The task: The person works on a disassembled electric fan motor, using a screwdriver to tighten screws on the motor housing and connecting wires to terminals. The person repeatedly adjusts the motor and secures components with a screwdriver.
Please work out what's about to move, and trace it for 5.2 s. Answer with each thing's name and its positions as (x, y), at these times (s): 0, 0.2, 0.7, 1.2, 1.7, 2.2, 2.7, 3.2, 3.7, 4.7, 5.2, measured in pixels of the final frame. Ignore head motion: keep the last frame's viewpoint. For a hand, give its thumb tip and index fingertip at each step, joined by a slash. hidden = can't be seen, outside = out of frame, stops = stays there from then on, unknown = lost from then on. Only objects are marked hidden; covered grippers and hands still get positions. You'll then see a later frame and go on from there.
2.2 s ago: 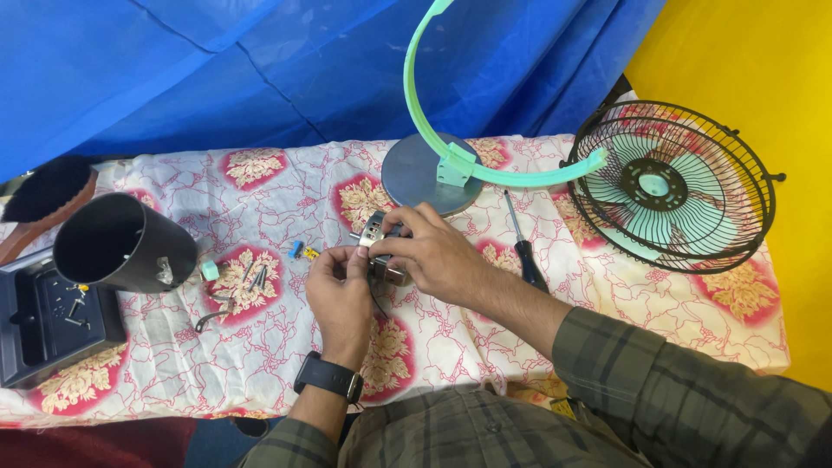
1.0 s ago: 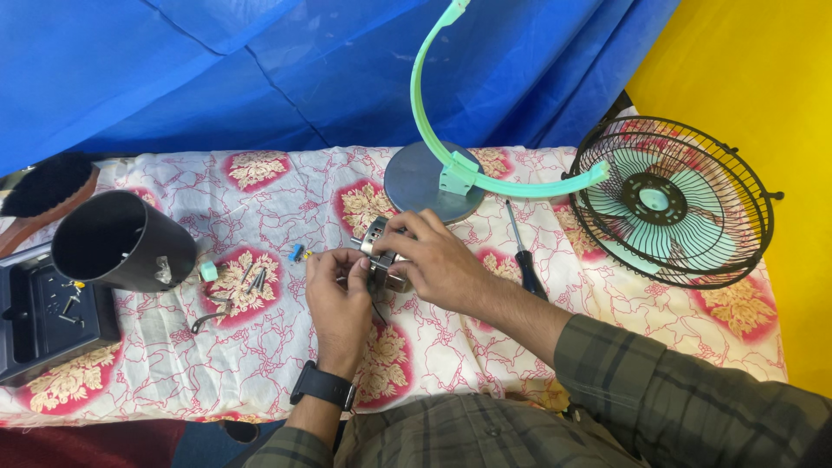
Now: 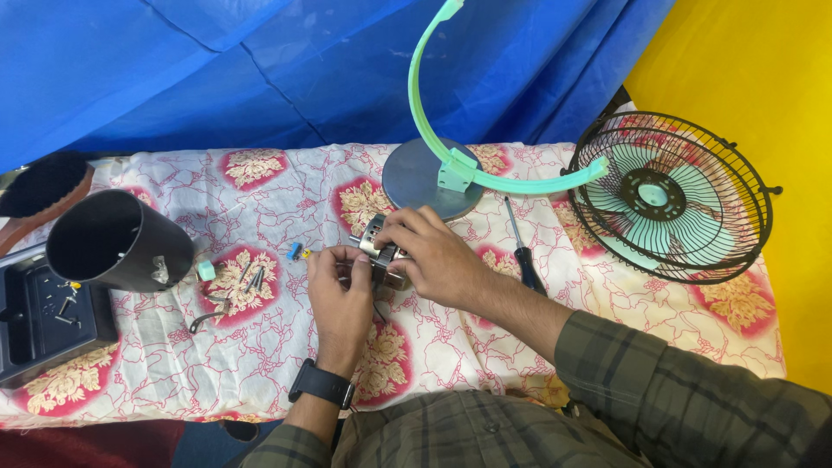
metal fan motor: (383, 246) (383, 246) (383, 246) (386, 244) (393, 236) (388, 220) (377, 219) (372, 218) stops
black-handled screwdriver: (521, 250) (521, 250) (521, 250) (521, 250) (521, 250) (521, 250) (521, 250) (513, 211) (513, 249) (453, 256) (445, 251)
left hand: (363, 256)/(358, 256) (365, 255)/(358, 258) (365, 258)/(357, 256) (394, 280)/(355, 247) (406, 274)/(361, 230) (402, 253)/(358, 222) (393, 251)/(351, 228) (388, 245)/(350, 222) (388, 239)/(349, 222) (381, 231)/(350, 224) (379, 227)/(346, 219)
right hand: (394, 266)/(382, 242) (393, 267)/(381, 242) (393, 266)/(382, 242) (393, 269)/(388, 212) (396, 258)/(397, 202) (391, 237)/(396, 185) (383, 235)/(385, 184) (471, 259)/(491, 232) (521, 267)/(527, 259) (465, 278)/(468, 258) (460, 271)/(459, 251)

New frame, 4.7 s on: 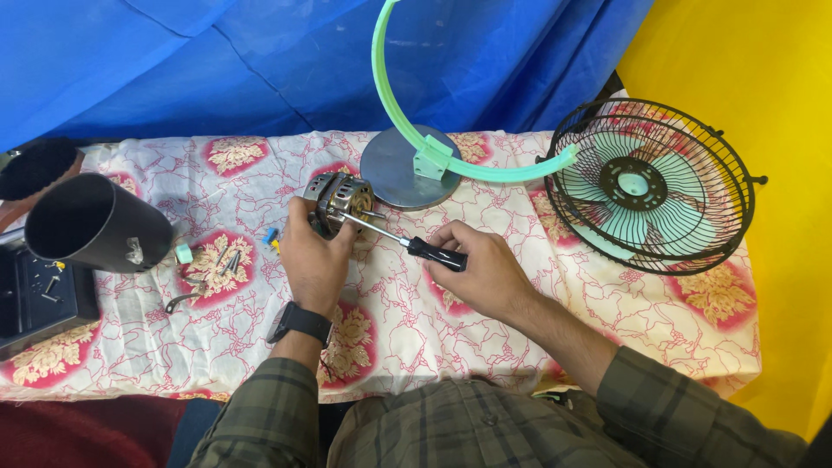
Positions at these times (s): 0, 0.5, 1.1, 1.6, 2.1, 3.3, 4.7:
black-handled screwdriver: (408, 243) (401, 238) (395, 239) (391, 232) (395, 232) (395, 226) (398, 210)
right hand: (430, 266)/(435, 247) (425, 260)/(427, 239) (420, 265)/(433, 242) (414, 254)/(438, 241) (418, 251)/(446, 247) (428, 256)/(448, 228) (453, 206)/(464, 201)

